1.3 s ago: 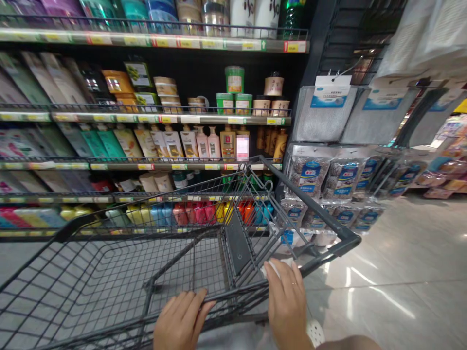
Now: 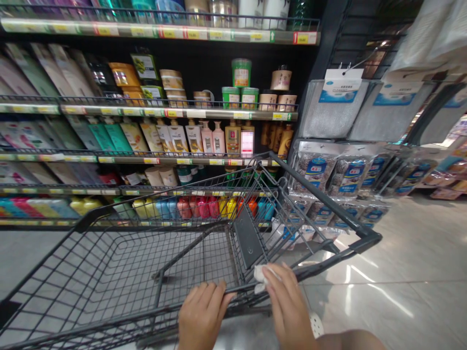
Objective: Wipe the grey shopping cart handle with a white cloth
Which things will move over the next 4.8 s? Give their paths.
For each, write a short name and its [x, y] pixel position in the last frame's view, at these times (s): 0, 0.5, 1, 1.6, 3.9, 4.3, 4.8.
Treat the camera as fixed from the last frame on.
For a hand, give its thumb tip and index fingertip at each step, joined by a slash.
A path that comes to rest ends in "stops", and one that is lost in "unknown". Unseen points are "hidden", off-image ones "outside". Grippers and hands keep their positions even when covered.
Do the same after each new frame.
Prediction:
white cloth: [260, 276] [250, 282] [297, 268] [330, 239] [288, 227] [296, 241] [282, 211]
left hand: [230, 292]/[225, 287] [231, 293]/[224, 290] [229, 298]/[223, 292] [282, 285]/[285, 289] [273, 300]/[273, 290] [273, 226]/[269, 223] [280, 225]/[277, 235]
right hand: [273, 289]/[261, 273] [266, 293]/[249, 278] [319, 286]/[296, 269] [337, 243]/[324, 235] [290, 224]/[282, 219] [304, 245]/[292, 237] [286, 210]/[283, 211]

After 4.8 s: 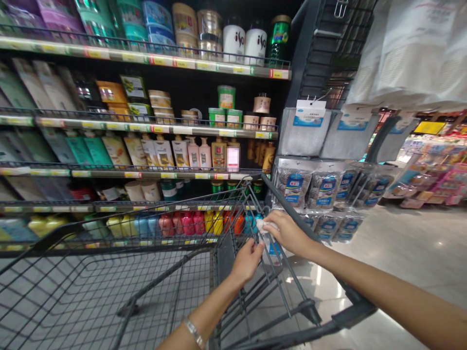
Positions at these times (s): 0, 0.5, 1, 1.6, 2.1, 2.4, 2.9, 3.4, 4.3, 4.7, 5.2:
white cloth: [262, 227] [262, 206] [251, 209] [250, 199] [263, 216] [260, 233] [249, 213] [244, 209] [277, 342] [255, 258] [242, 209]
grey wire shopping cart: [182, 279] [182, 279] [181, 278] [182, 279] [182, 283] [181, 282] [179, 281] [180, 283] [176, 289] [176, 287] [177, 280]
left hand: [261, 241]/[258, 252] [258, 242]/[259, 254] [261, 253]/[260, 267] [261, 254]/[254, 269] [257, 253]/[254, 265] [247, 251]/[247, 260] [237, 241]/[231, 260] [231, 242]/[230, 263] [232, 239]/[231, 260] [232, 240]/[231, 259] [230, 245]/[230, 264]
right hand: [266, 226]/[263, 227] [266, 202]/[263, 203] [253, 206]/[251, 206] [251, 197]/[249, 198] [267, 218]/[259, 212] [270, 230]/[259, 232] [256, 213]/[252, 218] [247, 214]/[246, 218] [288, 343]/outside [261, 259]/[257, 266] [245, 209]/[241, 212]

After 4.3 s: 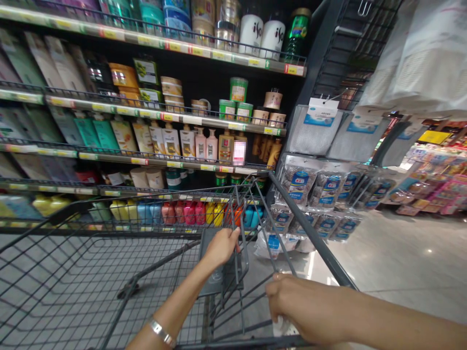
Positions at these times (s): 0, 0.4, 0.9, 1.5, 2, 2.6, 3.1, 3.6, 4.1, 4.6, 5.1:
white cloth: [280, 319] [260, 246] [247, 201] [244, 195] [246, 199] [252, 227] [254, 240] [247, 225] [254, 183] [259, 197] [271, 233]
grey wire shopping cart: [185, 269] [185, 267] [186, 261] [185, 260] [181, 265] [178, 266] [181, 267] [181, 264] [183, 261] [184, 263] [182, 266]
right hand: [290, 320]/[278, 333] [265, 247]/[261, 254] [249, 201]/[246, 204] [247, 199]/[246, 199] [253, 208]/[249, 210] [258, 229]/[253, 228] [267, 254]/[250, 236] [253, 225]/[248, 229] [259, 183]/[251, 182] [264, 201]/[254, 200] [286, 242]/[273, 247]

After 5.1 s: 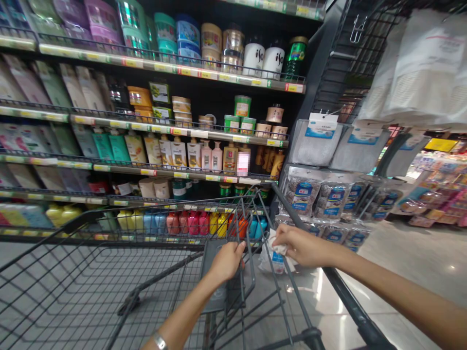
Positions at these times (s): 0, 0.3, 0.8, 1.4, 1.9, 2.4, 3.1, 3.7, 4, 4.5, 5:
white cloth: [277, 245] [291, 281] [277, 254] [262, 211] [240, 203] [238, 203] [217, 223] [208, 264] [202, 289] [204, 273] [212, 217]
grey wire shopping cart: [189, 278] [190, 279] [195, 276] [195, 272] [194, 270] [197, 269] [199, 269] [194, 276] [189, 279] stops
left hand: [244, 242]/[242, 263] [245, 241]/[241, 263] [246, 242]/[241, 263] [244, 244]/[241, 265] [243, 244]/[241, 266] [230, 239]/[228, 255] [220, 227]/[215, 236] [215, 220]/[207, 234] [214, 221]/[205, 236] [207, 219]/[210, 229] [205, 216]/[203, 222]
right hand: [292, 255]/[279, 260] [309, 292]/[287, 291] [294, 266]/[276, 267] [269, 218]/[262, 220] [246, 205]/[235, 201] [237, 205]/[231, 204] [220, 235]/[218, 236] [209, 276]/[208, 269] [206, 302]/[205, 293] [211, 275]/[204, 271] [214, 221]/[210, 218]

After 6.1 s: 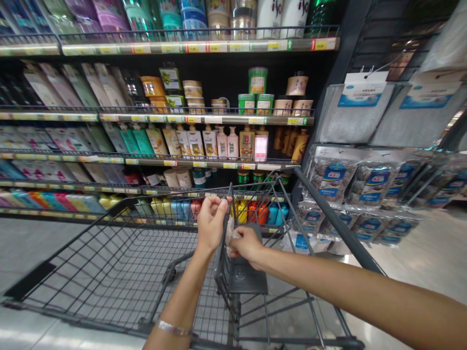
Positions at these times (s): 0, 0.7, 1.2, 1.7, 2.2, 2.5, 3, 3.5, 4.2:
white cloth: [233, 240] [233, 228] [233, 218] [233, 207] [237, 235] [235, 240] [234, 224] [237, 244] [234, 250]
right hand: [229, 243]/[229, 238] [230, 223]/[232, 223] unknown

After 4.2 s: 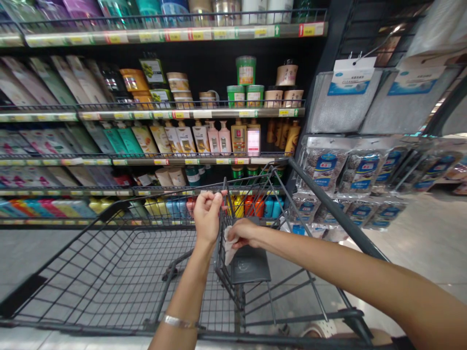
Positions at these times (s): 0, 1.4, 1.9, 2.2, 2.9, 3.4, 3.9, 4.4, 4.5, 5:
white cloth: [230, 245] [261, 223] [261, 226] [262, 226] [240, 227] [250, 240] [265, 266] [248, 220] [247, 222] [247, 270]
grey wire shopping cart: [207, 262] [204, 267] [200, 267] [199, 268] [199, 272] [205, 270] [214, 262] [211, 259] [210, 259] [208, 264]
left hand: [223, 193]/[214, 199] [225, 194]/[218, 200] [225, 195]/[219, 201] [225, 195]/[219, 201] [225, 195]/[219, 201] [216, 202]/[210, 203] [228, 209]/[222, 206] [223, 207]/[222, 200] [222, 207]/[224, 200] [223, 207]/[226, 201]
right hand: [230, 241]/[229, 236] [255, 240]/[251, 241] unknown

